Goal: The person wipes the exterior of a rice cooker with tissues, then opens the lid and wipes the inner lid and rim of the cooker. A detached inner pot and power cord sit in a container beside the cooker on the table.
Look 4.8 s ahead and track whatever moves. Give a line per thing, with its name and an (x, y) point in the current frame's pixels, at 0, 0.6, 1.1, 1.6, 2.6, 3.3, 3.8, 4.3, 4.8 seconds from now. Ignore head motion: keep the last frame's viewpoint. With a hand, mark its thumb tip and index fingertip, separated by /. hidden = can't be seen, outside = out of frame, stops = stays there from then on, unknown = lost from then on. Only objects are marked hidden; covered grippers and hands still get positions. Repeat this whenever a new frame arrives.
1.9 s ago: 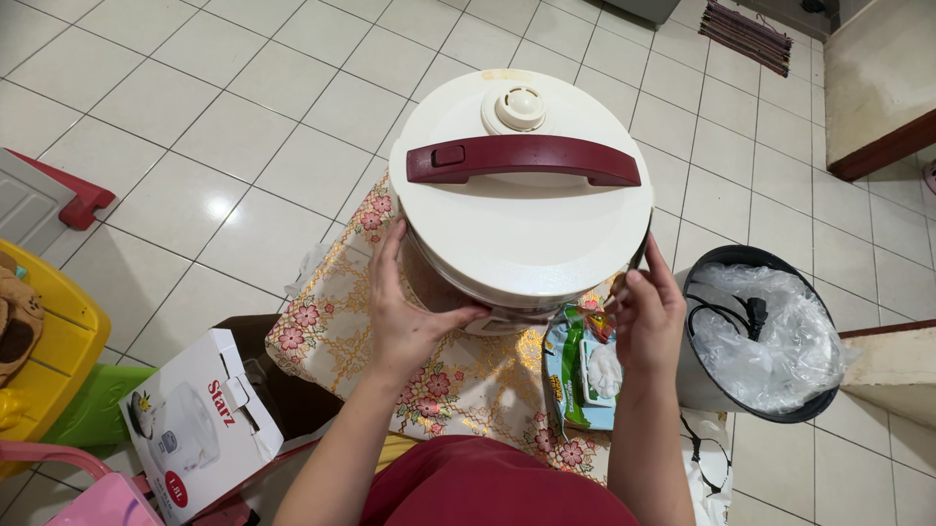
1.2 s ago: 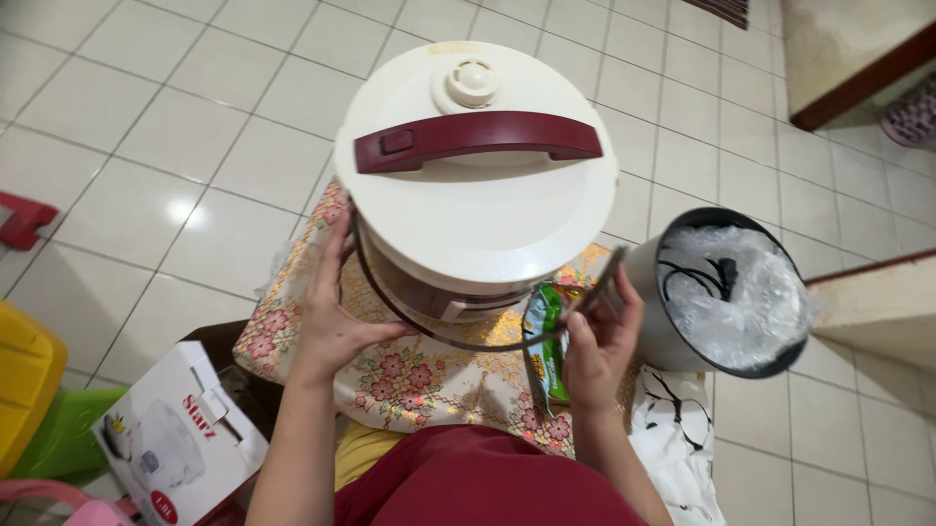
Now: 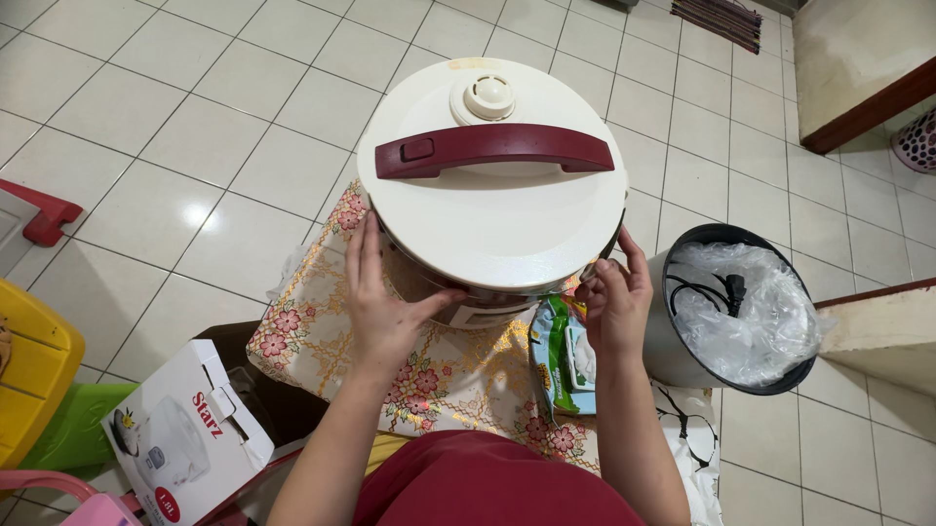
cream and maroon rice cooker: (493, 187) (490, 188) (477, 180) (479, 180) (475, 181) (488, 177) (506, 175) (518, 173) (515, 172)
thin dark trim strip: (534, 298) (519, 297) (491, 296) (493, 296) (487, 297) (440, 278) (463, 284) (579, 267) (566, 274)
left hand: (462, 295)/(370, 215) (461, 291)/(372, 211) (449, 289)/(362, 205) (443, 289)/(360, 209) (441, 289)/(360, 212) (578, 286)/(600, 239) (568, 270)/(616, 240) (559, 290)/(599, 258) (538, 305)/(556, 288)
right hand: (602, 263)/(618, 227) (598, 261)/(615, 222) (578, 262)/(597, 219) (579, 253)/(598, 212) (581, 255)/(600, 202) (582, 243)/(600, 198) (587, 245)/(614, 194) (589, 247)/(614, 208) (585, 255)/(618, 210)

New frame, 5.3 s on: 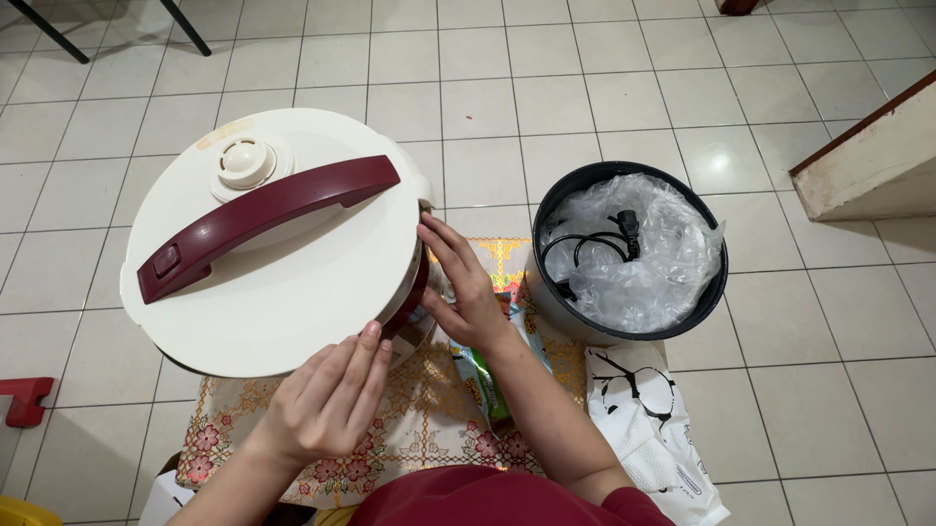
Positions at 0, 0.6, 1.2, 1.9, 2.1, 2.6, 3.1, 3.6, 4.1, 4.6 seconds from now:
cream and maroon rice cooker: (278, 245) (276, 245) (272, 249) (296, 246) (296, 249) (289, 254) (292, 257) (283, 260) (276, 258) (264, 262)
thin dark trim strip: (392, 319) (390, 316) (386, 319) (350, 347) (344, 350) (333, 358) hidden hidden hidden hidden
left hand: (376, 351)/(383, 336) (375, 353)/(380, 331) (377, 362)/(377, 340) (283, 378)/(136, 306) (265, 379)/(133, 296) (280, 371)/(163, 326) (267, 376)/(170, 333) (314, 379)/(160, 345) (332, 366)/(135, 346) (342, 354)/(133, 354)
right hand: (422, 289)/(423, 227) (402, 311)/(422, 221) (395, 307)/(429, 217) (384, 346)/(439, 211) (385, 341)/(437, 208) (394, 313)/(436, 198) (421, 282)/(414, 155) (423, 273)/(404, 175) (409, 161)/(372, 153) (401, 204)/(383, 171)

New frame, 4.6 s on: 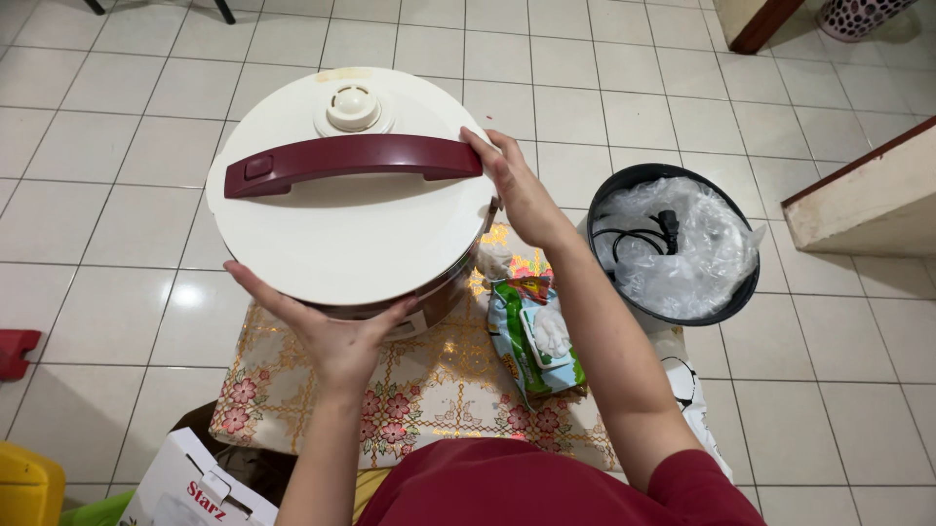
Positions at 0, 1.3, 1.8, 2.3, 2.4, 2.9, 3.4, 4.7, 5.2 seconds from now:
cream and maroon rice cooker: (354, 200) (359, 202) (361, 207) (377, 208) (378, 207) (373, 204) (376, 204) (363, 197) (364, 196)
left hand: (415, 298)/(232, 270) (161, 259)/(165, 216) (251, 274)/(213, 184) (312, 315)/(233, 196) (316, 314)/(245, 194) (302, 305)/(244, 197) (305, 301)/(222, 203) (432, 302)/(269, 293) (282, 289)/(187, 230)
right hand: (500, 155)/(463, 130) (470, 297)/(526, 158) (449, 292)/(497, 162) (479, 284)/(519, 139) (481, 279)/(516, 144) (479, 276)/(508, 136) (483, 272)/(510, 136) (491, 245)/(502, 124) (496, 258)/(516, 120)

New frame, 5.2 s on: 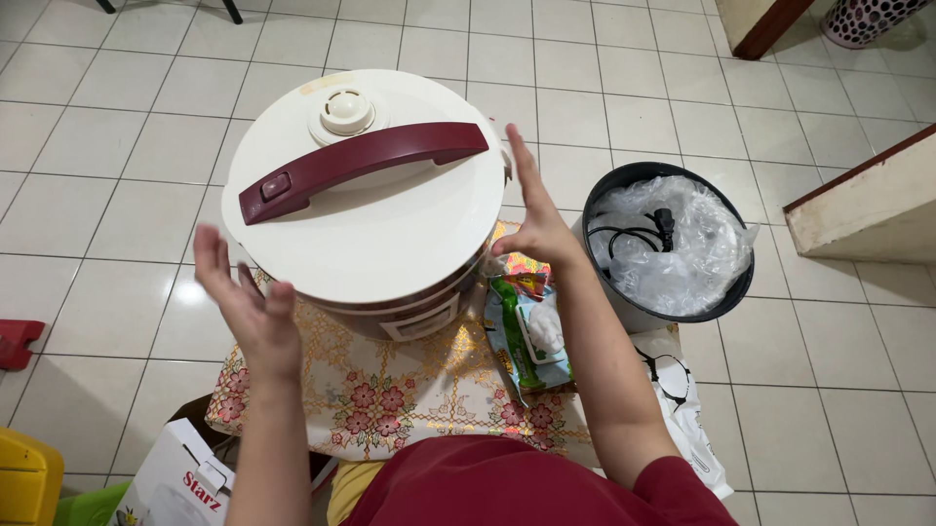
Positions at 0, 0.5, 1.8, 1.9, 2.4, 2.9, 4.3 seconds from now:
left hand: (285, 288)/(193, 231) (239, 243)/(232, 172) (319, 319)/(282, 240) (311, 321)/(283, 237) (307, 307)/(281, 241) (313, 310)/(280, 239) (293, 267)/(237, 208)
right hand: (494, 263)/(515, 128) (486, 262)/(494, 137) (440, 318)/(434, 257) (444, 323)/(437, 257) (446, 326)/(436, 261) (444, 327)/(436, 261) (500, 224)/(517, 172)

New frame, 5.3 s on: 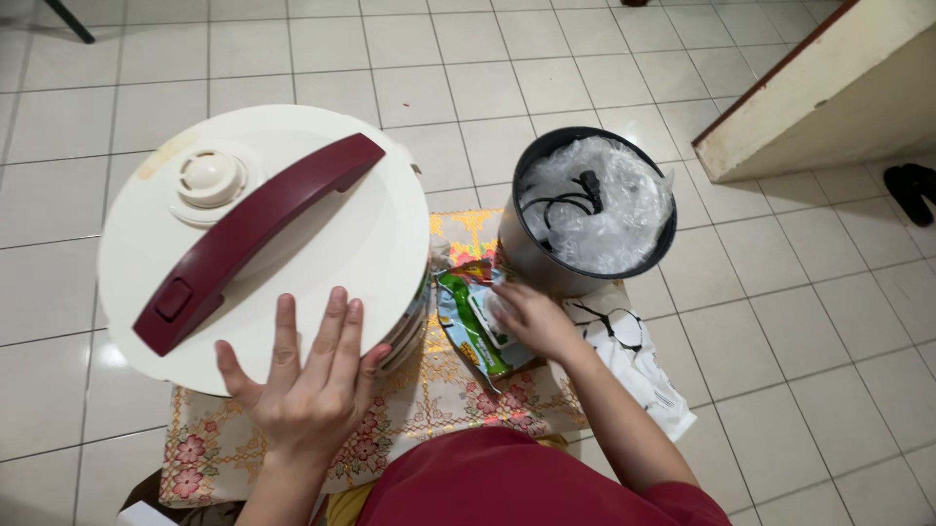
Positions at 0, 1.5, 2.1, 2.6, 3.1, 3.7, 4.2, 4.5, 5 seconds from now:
cream and maroon rice cooker: (271, 256) (262, 264) (272, 276) (281, 278) (267, 279) (282, 277) (296, 270) (299, 274) (291, 307)
crumpled white tissue: (497, 307) (383, 225) (353, 137) (211, 192) (258, 305) (190, 289) (127, 354) (130, 366) (133, 364)
left hand: (378, 341)/(353, 306) (333, 349)/(307, 313) (334, 350)/(310, 318) (318, 351)/(298, 323) (269, 363)/(247, 323) (163, 324)/(167, 268) (121, 371)/(108, 339) (124, 381)/(109, 355) (130, 385)/(115, 355)
right hand: (494, 312)/(493, 284) (411, 249)/(396, 234) (377, 147)/(358, 138) (265, 239)/(238, 235) (331, 326)/(276, 320) (259, 290)/(183, 255) (246, 305)/(219, 267) (181, 332)/(250, 280) (214, 43)/(223, 58)

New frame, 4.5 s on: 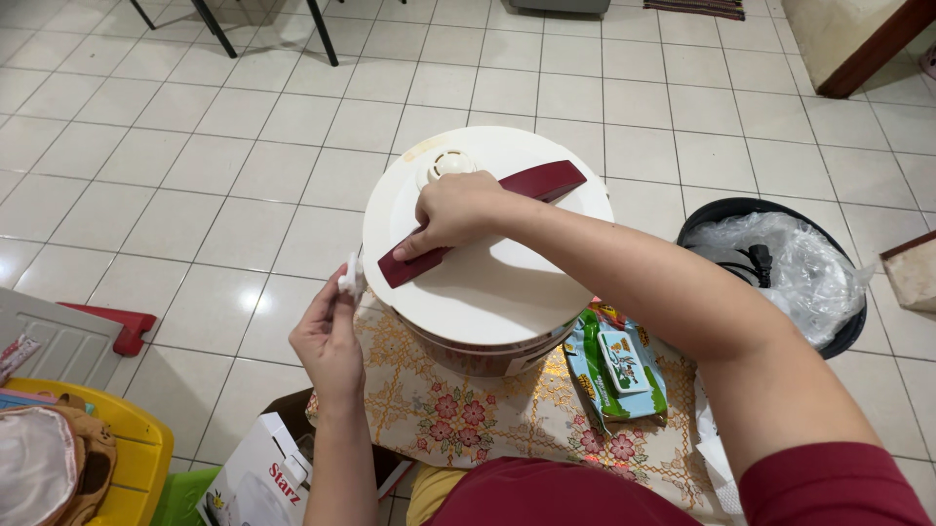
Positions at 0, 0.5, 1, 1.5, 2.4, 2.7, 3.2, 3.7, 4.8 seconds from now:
cream and maroon rice cooker: (487, 248) (482, 269) (484, 267) (486, 261) (496, 259) stops
crumpled white tissue: (351, 279) (355, 278) (398, 285) (392, 285) (758, 67) (770, 40) outside (732, 52) (740, 148)
left hand: (346, 288)/(342, 266) (349, 292)/(348, 267) (380, 298)/(390, 274) (375, 293)/(383, 271) (732, 119)/(757, 83) (725, 69)/(747, 54) outside (691, 75)/(716, 64) (709, 179)/(735, 160)
right hand: (399, 263)/(447, 243) (518, 60)/(505, 73) outside (870, 40)/outside (765, 145)/(845, 95) (762, 148)/(841, 96) (761, 148)/(842, 95) (768, 151)/(842, 104) (778, 151)/(858, 96)

